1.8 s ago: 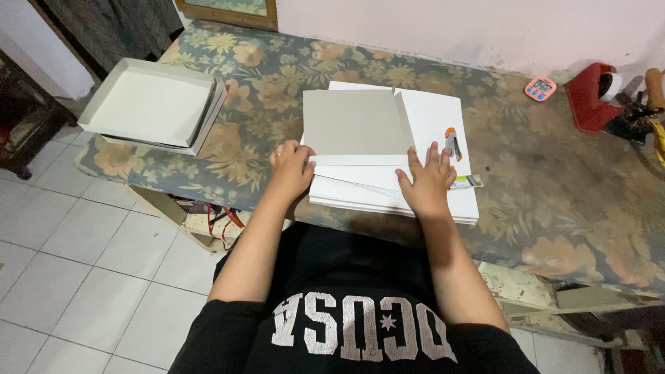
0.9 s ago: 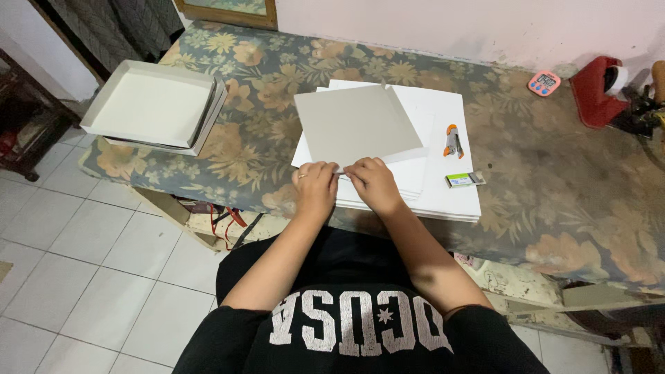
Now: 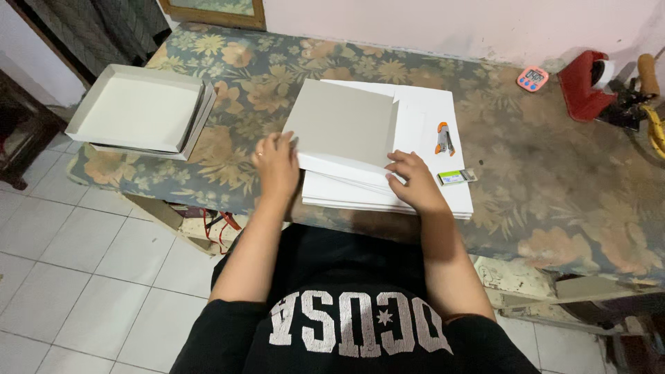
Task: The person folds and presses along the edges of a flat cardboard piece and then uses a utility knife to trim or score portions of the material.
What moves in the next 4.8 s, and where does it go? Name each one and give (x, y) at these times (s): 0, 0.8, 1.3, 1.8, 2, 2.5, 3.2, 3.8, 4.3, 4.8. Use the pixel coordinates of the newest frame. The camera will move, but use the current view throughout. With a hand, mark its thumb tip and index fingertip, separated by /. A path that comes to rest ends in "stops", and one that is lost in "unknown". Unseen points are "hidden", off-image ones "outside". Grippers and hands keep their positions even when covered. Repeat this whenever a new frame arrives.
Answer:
left hand: (292, 151)/(290, 133) (362, 178)/(363, 177) (362, 178)/(361, 177) (363, 179)/(363, 177) (360, 180)/(364, 170) (347, 176)/(351, 164) (332, 185)/(332, 169) (338, 176)/(340, 173) (341, 174)/(341, 173) (330, 177)/(329, 171)
right hand: (389, 174)/(388, 171) (382, 178)/(375, 176) (373, 177)/(376, 174) (366, 182)/(369, 180) (366, 183)/(369, 183) (385, 175)/(387, 172) (357, 184)/(358, 172) (380, 170)/(369, 157) (387, 185)/(380, 172) (386, 190)/(388, 175)

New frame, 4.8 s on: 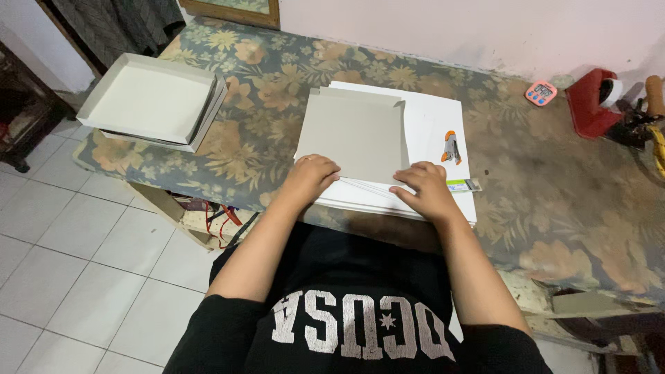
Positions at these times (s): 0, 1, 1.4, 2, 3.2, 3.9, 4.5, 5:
left hand: (338, 176)/(338, 169) (334, 154)/(321, 153) (332, 156)/(327, 144) (376, 180)/(377, 159) (374, 180)/(374, 159) (367, 175)/(357, 158) (358, 179)/(354, 157) (358, 172)/(340, 159)
right hand: (393, 191)/(396, 177) (392, 161)/(397, 167) (392, 161)/(402, 169) (392, 160)/(402, 169) (354, 171)/(392, 147) (359, 177)/(380, 158) stops

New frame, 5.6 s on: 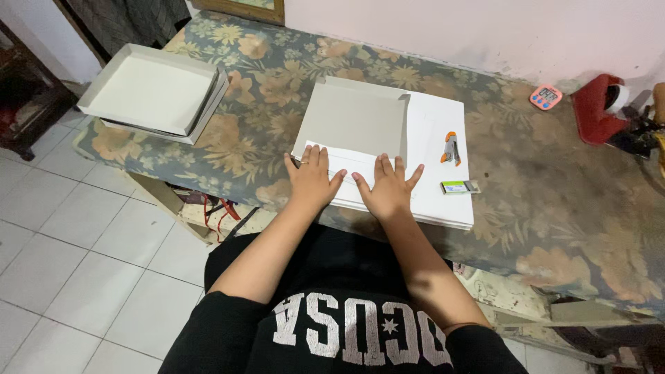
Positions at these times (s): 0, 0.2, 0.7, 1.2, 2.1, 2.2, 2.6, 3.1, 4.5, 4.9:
left hand: (344, 171)/(321, 148) (339, 172)/(320, 150) (346, 185)/(335, 165) (345, 185)/(335, 164) (314, 171)/(314, 167) (312, 162)/(314, 161) (315, 157)/(314, 149) (314, 154)/(316, 147) (321, 169)/(320, 164) (327, 175)/(323, 168)
right hand: (355, 177)/(382, 158) (357, 177)/(381, 159) (359, 173)/(371, 150) (355, 175)/(358, 168) (390, 175)/(402, 163) (389, 175)/(402, 162) (389, 175)/(403, 161) (389, 175)/(404, 160) (334, 166)/(330, 158) (334, 172)/(329, 156)

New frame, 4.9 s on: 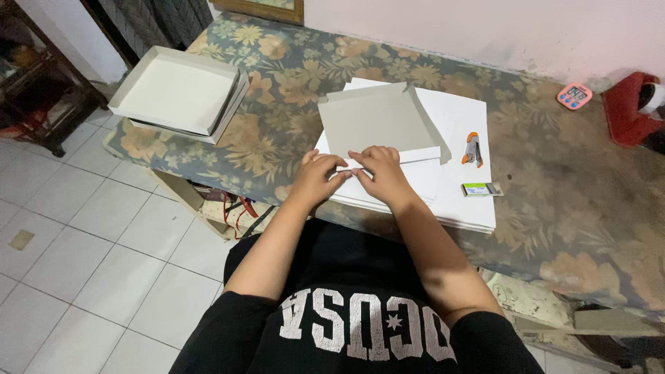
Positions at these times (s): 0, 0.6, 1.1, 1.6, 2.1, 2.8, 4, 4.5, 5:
grey and white cardboard box blank: (379, 126) (373, 113) (377, 123) (378, 131) (379, 130) (377, 128) (372, 130) (390, 137) (394, 134)
left hand: (347, 173)/(343, 167) (348, 163)/(344, 160) (337, 145)/(336, 146) (353, 161)/(353, 148) (357, 159)/(356, 155) (342, 158)/(344, 158) (365, 179)/(369, 167) (347, 165)/(357, 157) (350, 166)/(351, 162)
right hand: (354, 171)/(349, 155) (359, 163)/(364, 143) (367, 159)/(366, 147) (369, 160)/(365, 155) (366, 161)/(364, 154) (362, 161)/(366, 163) (382, 187)/(379, 154) (418, 188)/(427, 181) (419, 188)/(423, 184)

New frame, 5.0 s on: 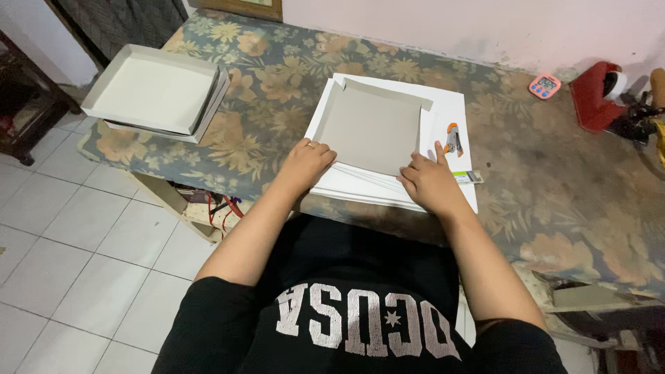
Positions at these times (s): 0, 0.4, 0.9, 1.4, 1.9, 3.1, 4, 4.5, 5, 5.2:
grey and white cardboard box blank: (373, 128) (372, 126) (371, 123) (367, 123) (365, 120) (363, 119) (364, 121) (362, 120) stops
left hand: (332, 162)/(332, 157) (337, 156)/(331, 156) (335, 158)/(322, 152) (321, 156)/(323, 156) (327, 146)/(321, 148) (361, 172)/(357, 152) (358, 172)/(358, 158) (364, 175)/(358, 152) (366, 172)/(363, 150) (368, 171)/(370, 150)
right hand: (399, 180)/(404, 176) (407, 174)/(412, 177) (408, 168)/(410, 167) (389, 170)/(388, 162) (391, 154)/(394, 154) (391, 157)/(398, 159) (335, 161)/(366, 136) (366, 157)/(395, 140) (396, 164)/(421, 145) (387, 169)/(401, 153)

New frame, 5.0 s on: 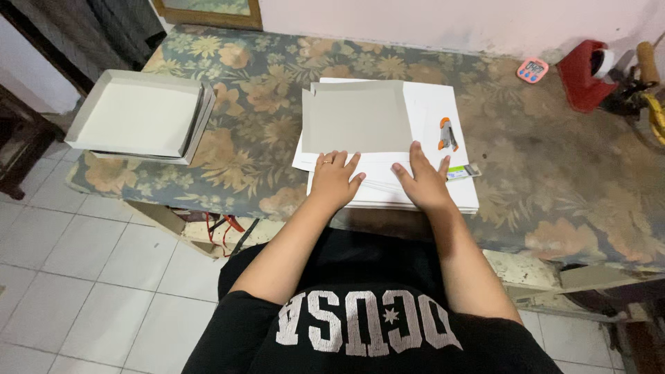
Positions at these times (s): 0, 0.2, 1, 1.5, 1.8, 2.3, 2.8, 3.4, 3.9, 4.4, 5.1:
grey and white cardboard box blank: (355, 125) (352, 122) (353, 119) (350, 120) (349, 123) (343, 133) (340, 138) (353, 136) (351, 135) (315, 138) (314, 129)
left hand: (364, 174)/(358, 152) (366, 173)/(366, 151) (340, 161)/(344, 156) (290, 158)/(288, 158) (303, 166)/(290, 138) (321, 170)/(321, 159) (342, 193)/(336, 181) (329, 193)/(337, 181) (342, 190)/(349, 184) (355, 175)/(355, 170) (353, 170)/(353, 169)
right hand: (393, 164)/(417, 142) (385, 170)/(397, 151) (382, 168)/(393, 150) (383, 169)/(393, 150) (382, 177)/(383, 158) (382, 178)/(377, 159) (374, 172)/(369, 171) (350, 192)/(350, 188) (361, 181)/(366, 179) (370, 178)/(359, 167) (431, 130)/(439, 124)

